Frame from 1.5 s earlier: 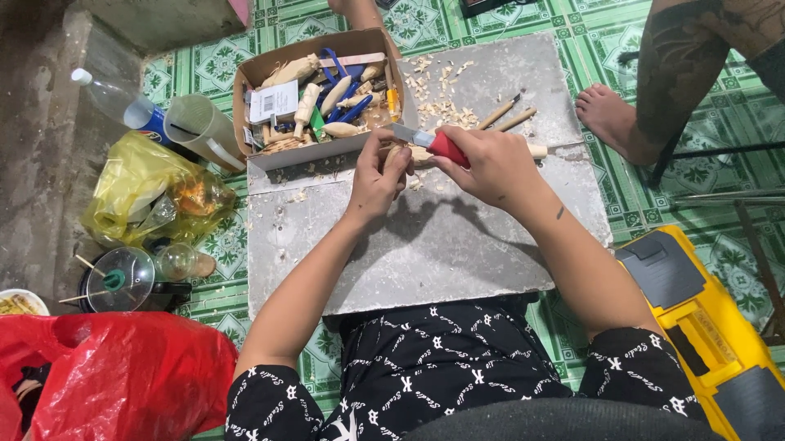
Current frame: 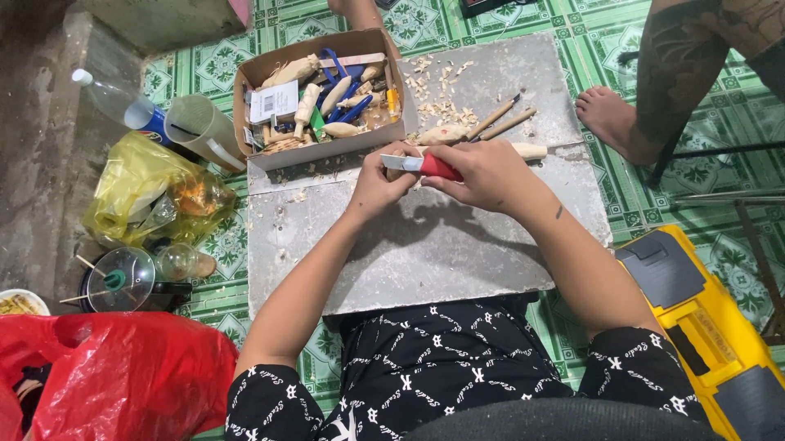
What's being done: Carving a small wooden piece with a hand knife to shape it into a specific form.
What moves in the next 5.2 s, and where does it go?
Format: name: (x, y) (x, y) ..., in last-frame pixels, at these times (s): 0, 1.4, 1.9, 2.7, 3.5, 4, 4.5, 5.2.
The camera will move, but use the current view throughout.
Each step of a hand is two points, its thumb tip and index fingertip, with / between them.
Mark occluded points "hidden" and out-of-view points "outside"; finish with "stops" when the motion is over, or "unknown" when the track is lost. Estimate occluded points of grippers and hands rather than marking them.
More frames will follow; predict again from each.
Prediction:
small tapered wooden piece: (395, 173) (382, 164) (394, 176) (384, 168) (390, 173) (383, 165) (390, 170) (390, 175)
left hand: (416, 174)/(420, 162) (429, 162)/(395, 181) (432, 185)/(408, 189) (434, 169)/(399, 187) (437, 188)/(402, 190) (433, 167)/(398, 182) (433, 175)/(407, 178) (433, 178)/(401, 191)

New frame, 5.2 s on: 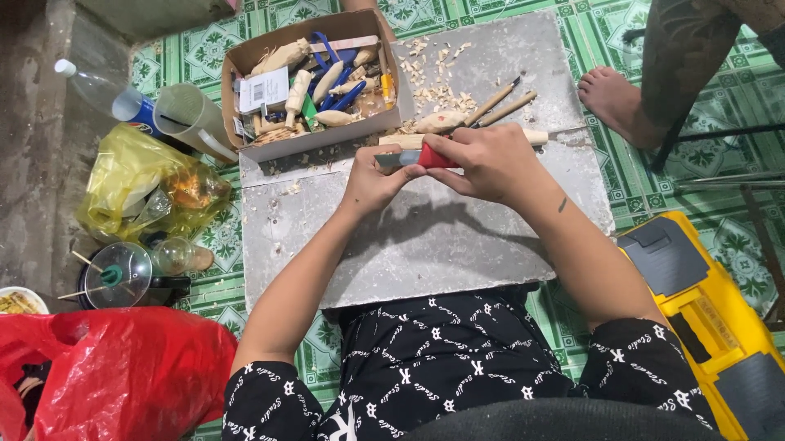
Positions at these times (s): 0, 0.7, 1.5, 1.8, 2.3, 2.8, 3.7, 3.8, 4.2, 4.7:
red-handled carving knife: (427, 156) (435, 134) (438, 132) (436, 135) (428, 159) (430, 157) (429, 134) (428, 130) (426, 141) (426, 136)
small tapered wooden piece: (384, 164) (393, 158) (390, 149) (391, 151) (387, 163) (387, 166) (410, 165) (411, 167) (415, 171) (416, 162)
left hand: (429, 166)/(396, 181) (403, 143)/(406, 155) (400, 133)/(399, 125) (408, 140)/(405, 120) (420, 162)/(407, 164) (425, 165)/(397, 171) (423, 166)/(423, 158) (426, 167)/(421, 160) (429, 176)/(423, 170) (431, 173)/(418, 167)
right hand: (431, 165)/(424, 142) (435, 147)/(439, 120) (438, 148)/(443, 124) (436, 152)/(440, 127) (429, 174)/(427, 149) (430, 168)/(424, 142) (428, 152)/(426, 120) (428, 150)/(426, 117) (427, 158)/(421, 131) (429, 153)/(423, 126)

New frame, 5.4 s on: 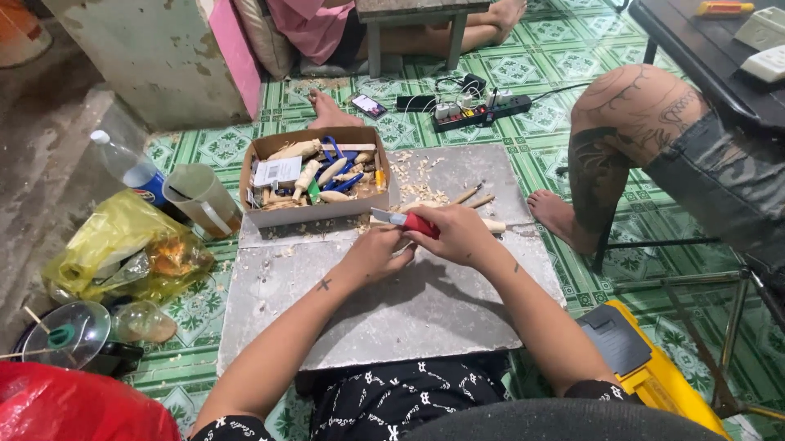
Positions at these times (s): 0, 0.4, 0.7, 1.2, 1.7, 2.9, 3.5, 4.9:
red-handled carving knife: (412, 222) (415, 219) (415, 220) (415, 215) (412, 226) (414, 232) (426, 245) (425, 249)
small tapered wooden piece: (402, 246) (393, 230) (386, 227) (381, 224) (380, 229) (410, 264) (414, 263) hidden
left hand: (414, 250)/(397, 248) (404, 233)/(394, 241) (402, 230)/(398, 228) (402, 220)/(394, 216) (413, 232)/(395, 236) (417, 273)/(407, 263) (416, 273)/(413, 262) (420, 255)/(414, 248)
right hand: (413, 235)/(408, 213) (413, 230)/(410, 211) (414, 232)/(412, 213) (414, 230)/(413, 210) (412, 238)/(409, 221) (421, 245)/(414, 224) (429, 256)/(418, 242) (406, 253)/(384, 216)

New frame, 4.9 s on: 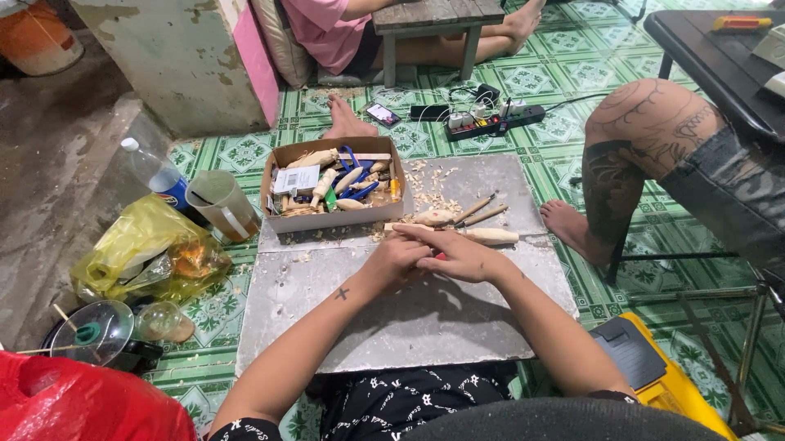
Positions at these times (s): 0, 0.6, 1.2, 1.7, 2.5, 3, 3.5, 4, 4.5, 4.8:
red-handled carving knife: (440, 257) (440, 257) (440, 257) (440, 257) (440, 257) (440, 257) (440, 257) (431, 259) (431, 248) (436, 226)
small tapered wooden piece: hidden hidden (419, 256) (421, 248) (418, 243) (417, 241) (407, 235) (419, 226) stops
left hand: (431, 266)/(426, 259) (433, 269)/(428, 264) (434, 262)/(435, 244) (433, 254)/(433, 238) (421, 247)/(418, 225) (410, 225)/(408, 206) (410, 225)/(406, 210) (413, 231)/(400, 231) (413, 231)/(416, 213) (411, 232)/(418, 218)
right hand: (419, 263)/(397, 226) (420, 274)/(396, 229) (418, 263)/(403, 216) (418, 258)/(406, 211) (416, 259)/(406, 210) (413, 261)/(402, 213) (427, 237)/(424, 217) (442, 267)/(437, 251) (436, 264)/(432, 242) (439, 243)/(437, 220)

